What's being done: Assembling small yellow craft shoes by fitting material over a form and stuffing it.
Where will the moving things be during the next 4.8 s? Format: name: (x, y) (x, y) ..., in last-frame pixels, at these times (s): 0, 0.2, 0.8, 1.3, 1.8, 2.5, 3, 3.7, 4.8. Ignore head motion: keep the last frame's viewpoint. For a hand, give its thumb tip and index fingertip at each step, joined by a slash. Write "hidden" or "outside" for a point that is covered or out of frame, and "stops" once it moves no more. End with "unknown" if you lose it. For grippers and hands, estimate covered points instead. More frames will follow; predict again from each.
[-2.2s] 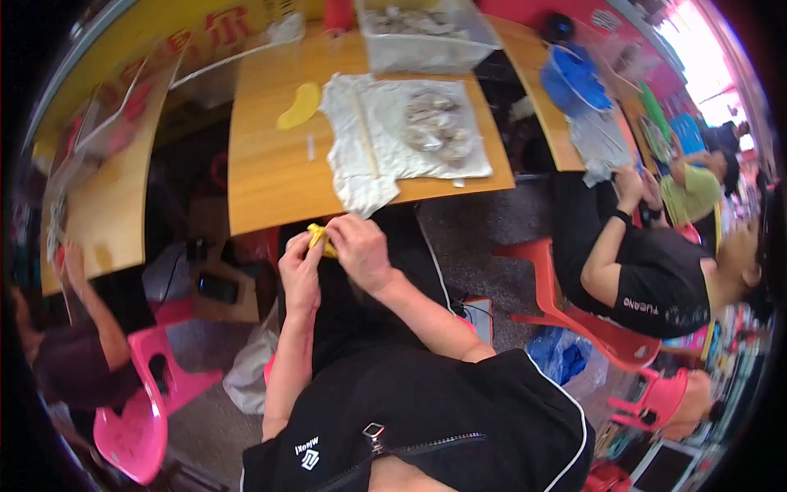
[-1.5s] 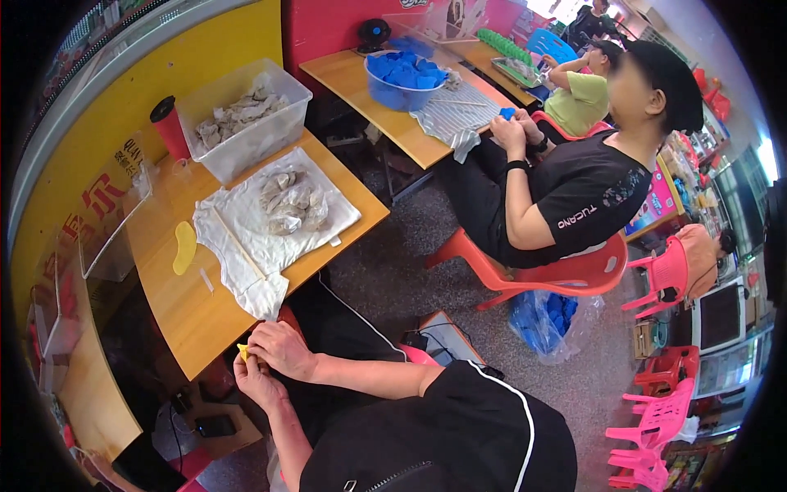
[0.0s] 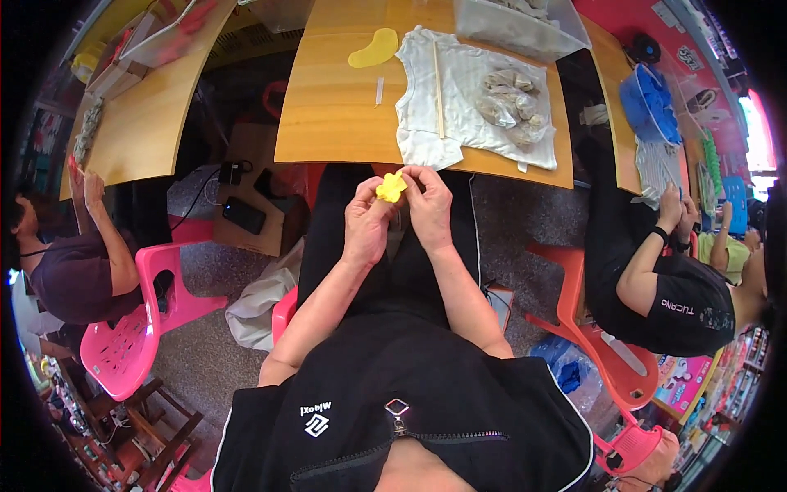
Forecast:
yellow fabric shoe cover: (391, 187) (385, 196) (354, 176) (374, 183) (375, 191) (380, 186) (383, 196) (368, 202) (340, 185)
left hand: (381, 189)/(383, 176) (380, 194)/(392, 190) (367, 181)/(368, 176) (371, 182)/(372, 176) (342, 172)/(344, 177) (375, 189)/(372, 181) (369, 183)/(376, 178) (361, 195)/(364, 188) (323, 175)/(335, 172)
right hand: (404, 174)/(404, 172) (394, 187)/(389, 185) (394, 194)/(395, 189) (391, 197)/(394, 192) (404, 198)/(398, 194) (395, 196)/(400, 190) (399, 205)/(401, 191) (381, 204)/(385, 188) (439, 103)/(447, 98)

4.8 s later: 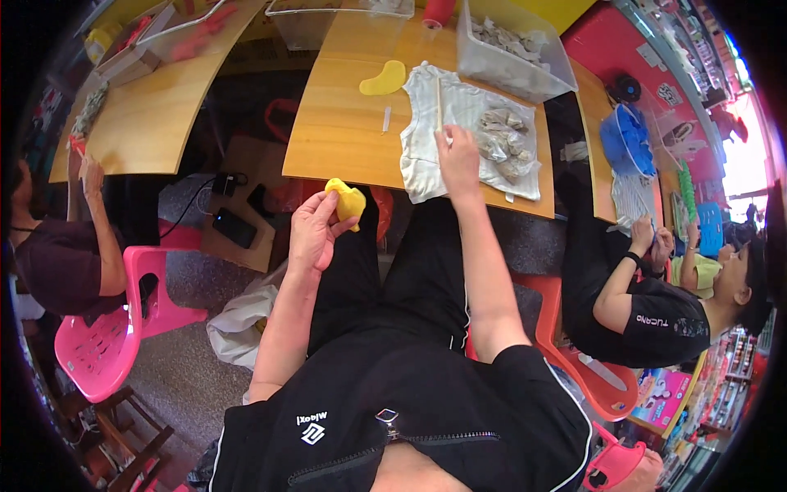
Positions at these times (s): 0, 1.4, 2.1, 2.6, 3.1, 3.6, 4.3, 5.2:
yellow fabric shoe cover: (347, 203) (347, 193) (348, 238) (336, 250) (331, 247) (334, 251) (339, 257) (339, 256)
wooden stick: (439, 111) (393, 232) (382, 279) (368, 285) stops
left hand: (332, 192)/(343, 191) (344, 192)/(347, 186) (331, 234)/(345, 227) (327, 244)/(331, 232) (317, 242)/(332, 235) (314, 244)/(329, 233) (319, 244)/(332, 233) (324, 244)/(332, 236)
right hand: (439, 136)/(446, 132) (427, 255)/(424, 247) (399, 283)/(386, 283) (385, 285)/(374, 284) (380, 282)/(372, 289) stops

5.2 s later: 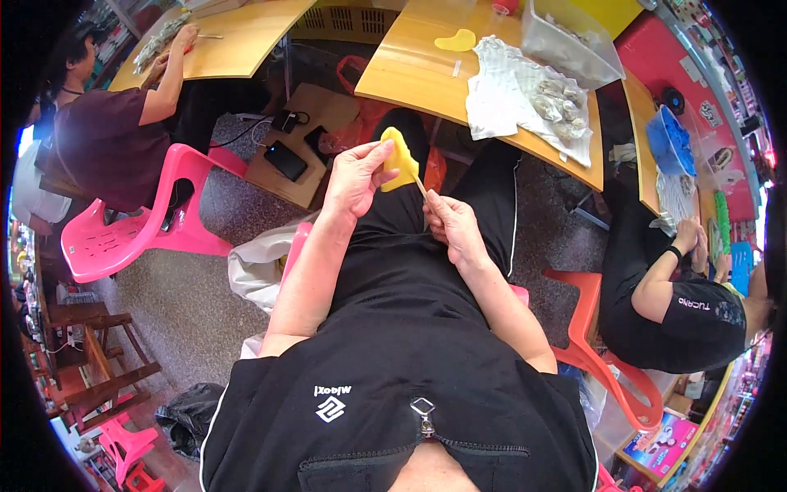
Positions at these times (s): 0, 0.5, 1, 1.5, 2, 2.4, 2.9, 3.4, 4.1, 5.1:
yellow fabric shoe cover: (398, 160) (392, 161) (395, 152) (403, 150) (415, 139) (391, 157) (394, 155) (385, 161) (392, 158) (398, 157)
wooden stick: (421, 187) (411, 185) (411, 181) (413, 185) (436, 166) (422, 181) (419, 185) (420, 188) (413, 187) (420, 185)
left hand: (387, 142)/(396, 141) (379, 138)/(389, 138) (372, 131)/(386, 130) (373, 137)/(381, 130) (397, 158)/(396, 140) (388, 132)/(394, 130) (399, 144)/(401, 142) (383, 141)/(392, 143) (379, 135)/(399, 139) (381, 130)/(390, 126)
right hand: (429, 195)/(426, 213) (427, 196)/(423, 216) (428, 195)/(423, 214) (433, 196)/(433, 202) (447, 185)/(435, 186) (435, 197)/(424, 198) (429, 197)/(419, 200) (434, 202)/(425, 202) (426, 199)/(417, 205) (430, 194)/(426, 213)

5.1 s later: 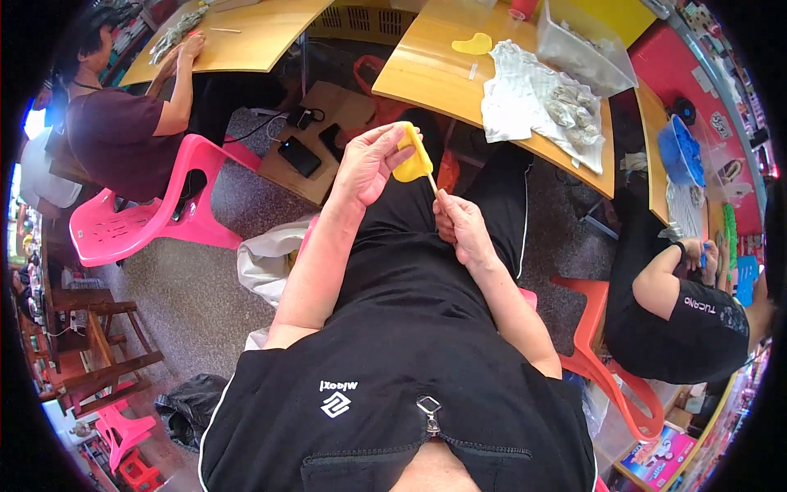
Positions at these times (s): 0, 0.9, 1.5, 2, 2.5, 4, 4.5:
yellow fabric shoe cover: (413, 155) (403, 168) (420, 153) (428, 149) (417, 144) (421, 149) (413, 150)
wooden stick: (433, 184) (428, 186) (441, 180) (445, 185) (441, 183) (517, 93) (517, 93)
left hand: (397, 127)/(406, 124) (407, 140)/(410, 142) (412, 123)/(422, 126) (421, 129)/(433, 133) (412, 133)/(416, 133) (409, 135)/(419, 136) (403, 136)/(414, 138)
right hand: (443, 193)/(438, 212) (441, 195)/(438, 217) (448, 188)/(445, 209) (454, 186)/(448, 206) (457, 193)/(456, 214) unknown

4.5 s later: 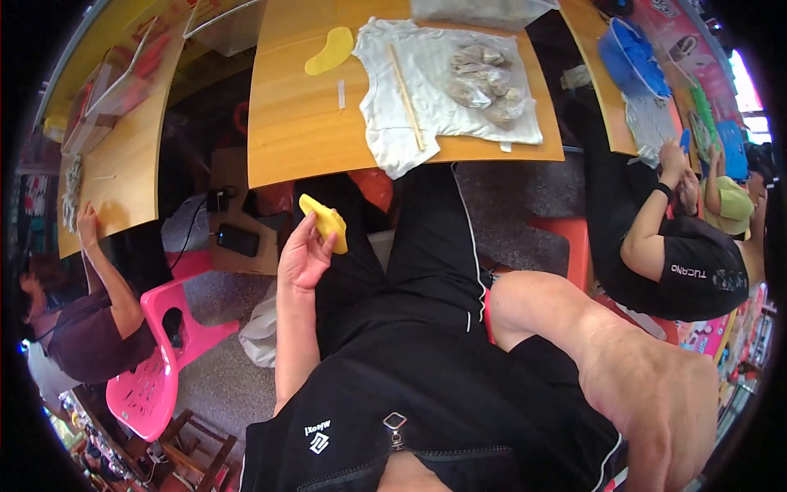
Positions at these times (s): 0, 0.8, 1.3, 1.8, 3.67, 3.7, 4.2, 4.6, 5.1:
yellow fabric shoe cover: (326, 223) (321, 227) (322, 227) (319, 235) (379, 240) (381, 242) (393, 248) (365, 226) (355, 222)
small bag of beige stuffing: (467, 92) (477, 86) (452, 85) (450, 104) (397, 219) (397, 223) (398, 226) (414, 225) (395, 249)
left hand: (308, 216)/(321, 208) (302, 221)/(314, 213) (305, 222)/(315, 215) (302, 231)/(313, 223) (372, 234)/(389, 229) (373, 235)/(390, 230) (384, 242)/(401, 241) (355, 219)/(371, 215) (341, 211)/(354, 210)
right hand: (654, 471)/outside (467, 103)/(475, 92) (468, 81)/(466, 80) (442, 112)/(452, 99) (408, 200)/(399, 197) (407, 201)/(402, 195) (411, 200)/(391, 206) (412, 204)/(409, 189) (383, 233)/(376, 223)

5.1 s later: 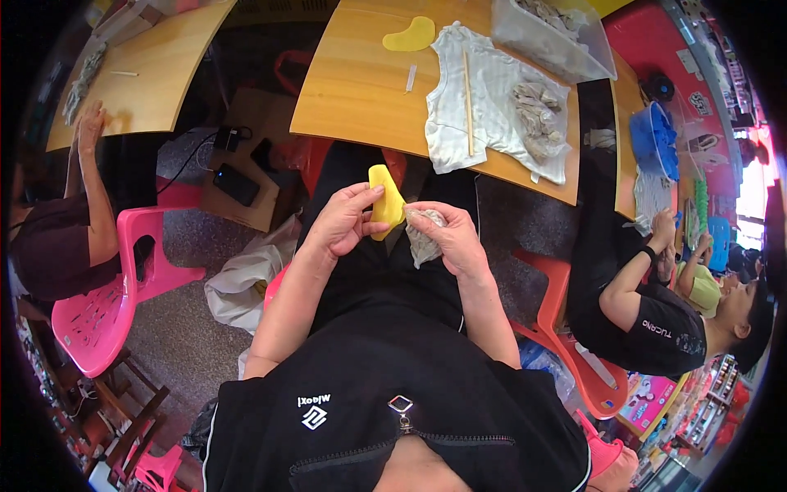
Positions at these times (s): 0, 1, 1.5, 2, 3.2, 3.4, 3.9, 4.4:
yellow fabric shoe cover: (386, 200) (390, 207) (390, 202) (386, 202) (392, 206) (405, 203) stops
small bag of beige stuffing: (424, 237) (422, 233) (409, 236) (407, 241) (415, 242) (418, 239) (418, 236) (415, 242)
left hand: (377, 186)/(387, 189) (403, 215)/(401, 212) (406, 221)/(401, 215) (402, 225)/(397, 216) (399, 224)/(396, 220) (403, 213)/(389, 193) (406, 214)/(404, 215) (412, 224)/(410, 222)

